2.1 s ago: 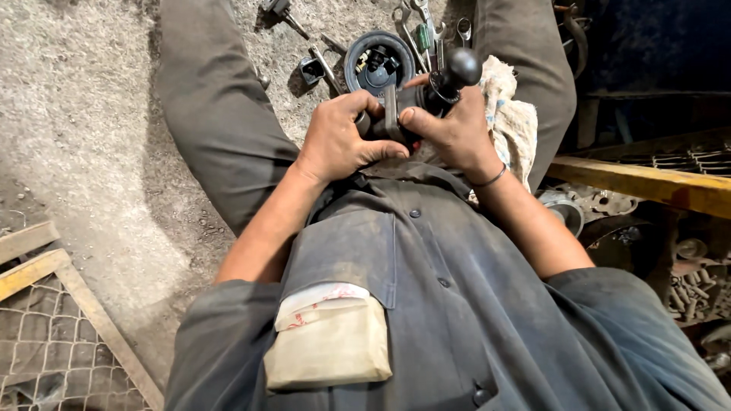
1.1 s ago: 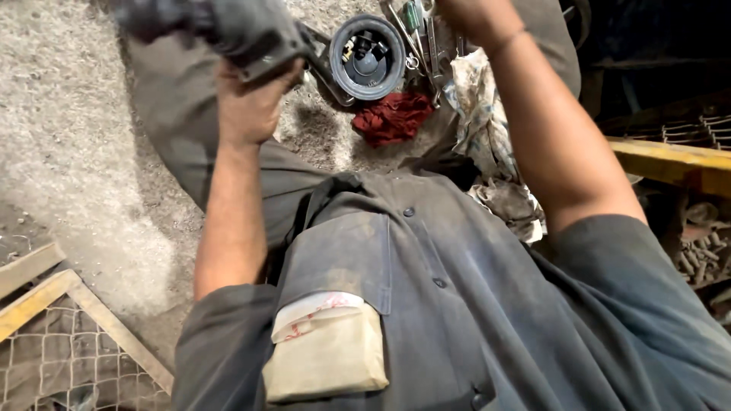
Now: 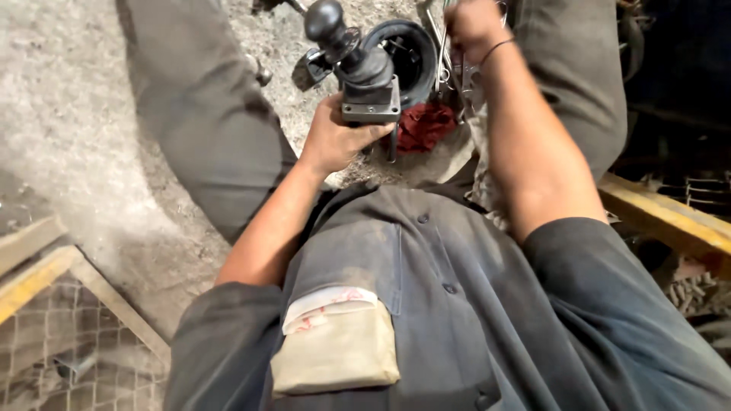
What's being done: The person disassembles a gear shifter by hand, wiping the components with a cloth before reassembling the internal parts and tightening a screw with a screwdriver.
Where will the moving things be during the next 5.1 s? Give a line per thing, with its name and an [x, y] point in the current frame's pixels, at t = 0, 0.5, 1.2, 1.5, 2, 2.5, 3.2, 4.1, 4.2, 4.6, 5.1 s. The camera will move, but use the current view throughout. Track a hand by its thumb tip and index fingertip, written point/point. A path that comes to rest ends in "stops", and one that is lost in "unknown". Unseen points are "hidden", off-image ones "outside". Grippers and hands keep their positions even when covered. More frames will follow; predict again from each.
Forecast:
black gear shifter with ball knob: [365, 82] [382, 94] [390, 107] [404, 120] [409, 121] [410, 128] [400, 140] [400, 135] [399, 144] [419, 175] [418, 188]
green-handled screwdriver: [455, 25] [501, 62] [454, 265] hidden hidden hidden [354, 380] [319, 372] outside [615, 190] [550, 227]
left hand: [388, 130]/[385, 106] [382, 150]/[393, 118] [396, 169]/[401, 128] [404, 180]/[413, 133] [408, 181]/[419, 134] [408, 187]/[420, 144] [404, 194]/[417, 142] [415, 186]/[406, 141] [416, 186]/[409, 140] [421, 179]/[431, 143] [419, 187]/[432, 154]
right hand: [447, 10]/[452, 11] outside outside/[650, 73] [678, 28]/[544, 95] [615, 54]/[515, 116] [573, 88]/[504, 119] [479, 159]/[476, 181] [565, 126]/[509, 107] [576, 95]/[534, 93] outside outside/[692, 276]

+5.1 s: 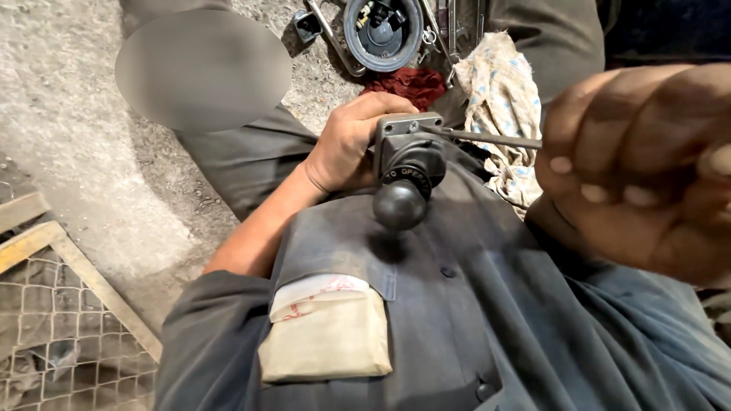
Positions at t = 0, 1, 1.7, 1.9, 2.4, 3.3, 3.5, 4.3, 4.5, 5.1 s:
black gear shifter with ball knob: [408, 158] [410, 148] [413, 153] [407, 156] [411, 154] [410, 162] [405, 162] [374, 77] [349, 50] [389, 60]
green-handled screwdriver: [523, 143] [515, 154] [499, 151] [478, 157] [480, 150] [473, 153] [476, 147] hidden hidden [446, 18]
left hand: [408, 157]/[419, 121] [407, 151]/[413, 117] [408, 175]/[420, 136] [403, 190]/[420, 142] [396, 190]/[423, 149] [394, 195]/[416, 162] [391, 196]/[413, 164] [383, 112]/[393, 99] [354, 73]/[374, 82] [360, 48]/[400, 92]
right hand: outside/[674, 203] outside/[689, 208] [706, 220]/[634, 203] [634, 257]/[586, 259] [618, 230]/[576, 246] [607, 231]/[576, 244] [642, 169]/[585, 185] unknown

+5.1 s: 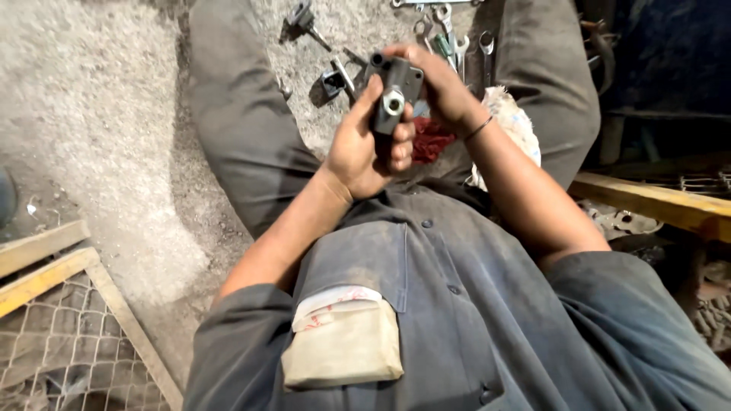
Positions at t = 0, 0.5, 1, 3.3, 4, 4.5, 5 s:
black gear shifter with ball knob: [394, 87] [501, 96] [583, 152] [458, 69] [400, 80] [419, 131] [419, 73]
left hand: [368, 78]/[405, 115] [460, 203]/[488, 202] [488, 258]/[527, 250] [387, 100]/[492, 181] [326, 97]/[372, 89] [405, 166]/[410, 150] [406, 110]/[409, 99]
right hand: [412, 53]/[389, 57] [590, 9]/[442, 31] outside/[472, 68] [539, 65]/[486, 27] [455, 79]/[470, 67] [413, 70]/[405, 42] unknown

